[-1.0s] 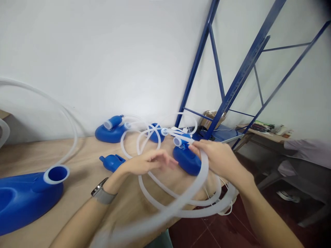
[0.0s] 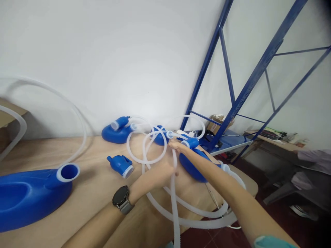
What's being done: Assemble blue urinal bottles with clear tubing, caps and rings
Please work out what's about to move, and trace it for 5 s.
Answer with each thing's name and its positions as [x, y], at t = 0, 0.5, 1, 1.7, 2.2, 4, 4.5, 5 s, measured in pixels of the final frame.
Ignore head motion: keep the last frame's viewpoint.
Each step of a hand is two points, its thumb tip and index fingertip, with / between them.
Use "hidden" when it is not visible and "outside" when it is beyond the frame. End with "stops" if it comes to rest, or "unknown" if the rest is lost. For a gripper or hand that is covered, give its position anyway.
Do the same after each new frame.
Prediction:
clear corrugated tube with cap: [174, 200] [169, 200] [159, 203] [180, 212] [174, 216] [135, 204] [199, 217] [118, 202]
left hand: [170, 173]/[175, 177] [165, 174]/[172, 174] [159, 169]/[170, 166] [184, 164]/[183, 158] [175, 177]/[184, 162] [159, 180]/[168, 176] outside [73, 158]/[81, 139]
right hand: [165, 139]/[173, 143] [175, 130]/[171, 137] [176, 139]/[168, 144] [181, 241]/[158, 221] [188, 220]/[167, 200] [187, 145]/[178, 144] [172, 136]/[165, 145] [142, 141]/[150, 131]

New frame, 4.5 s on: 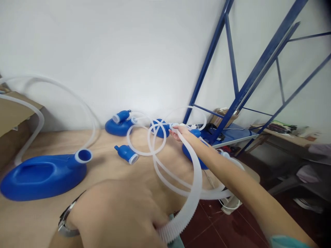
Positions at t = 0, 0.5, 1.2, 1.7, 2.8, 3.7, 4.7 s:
blue urinal bottle: [46, 176] [46, 176] [85, 174] [89, 173] [86, 175] [79, 177] [83, 174]
clear corrugated tube with cap: [195, 193] [126, 182] [107, 204] [108, 207] [101, 215] [89, 214] [91, 218]
left hand: outside [89, 142]/[94, 128] [107, 170]/[104, 149] [109, 165]/[102, 150] [111, 163]/[99, 152] [110, 158]/[93, 140] [98, 158]/[99, 156]
right hand: [174, 127]/[168, 136] [145, 131]/[153, 123] [112, 158]/[107, 143] [111, 161]/[106, 146] [103, 137]/[103, 130] [98, 145]/[99, 138] [100, 154]/[98, 153]

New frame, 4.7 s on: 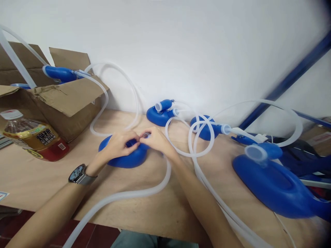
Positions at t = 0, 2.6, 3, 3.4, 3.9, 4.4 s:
blue urinal bottle: [124, 156] [117, 138] stops
clear corrugated tube with cap: [124, 196] [137, 217] [144, 199] [131, 190] [128, 193] [126, 192]
small blue funnel with white ring: hidden [163, 144] [150, 147] [138, 141] [138, 145] [138, 150]
left hand: [138, 143]/[139, 141] [172, 152]/[165, 140] [153, 157]/[149, 151] [139, 143]/[134, 130] [132, 143]/[134, 134] [134, 149]/[137, 138]
right hand: [140, 139]/[138, 137] [193, 238]/[176, 203] [184, 150]/[178, 142] [184, 145]/[181, 142] [191, 147]/[184, 140] [191, 147]/[185, 142]

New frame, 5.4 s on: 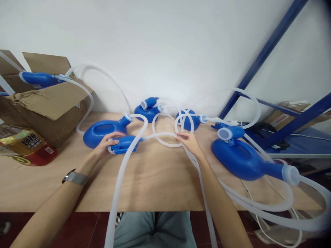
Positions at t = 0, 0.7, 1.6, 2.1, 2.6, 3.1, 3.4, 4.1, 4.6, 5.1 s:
small blue funnel with white ring: [124, 144] [125, 143] [134, 145] [140, 147] [144, 148] [146, 154] [144, 148] [142, 147] [136, 141] [139, 142]
left hand: [121, 141]/[124, 136] [123, 146]/[127, 133] [130, 143]/[131, 135] [138, 155]/[134, 143] [132, 153]/[138, 146] [147, 159]/[142, 150] [143, 155]/[139, 141] [140, 155]/[135, 142] [137, 147]/[131, 137] [138, 148]/[132, 139]
right hand: [175, 136]/[175, 134] [173, 137]/[167, 130] [152, 142]/[150, 140] [157, 140]/[158, 144] [153, 139]/[159, 148] [153, 141]/[161, 148] [160, 135]/[160, 139] [159, 138]/[157, 139] [162, 134]/[161, 139] [160, 133]/[156, 131]

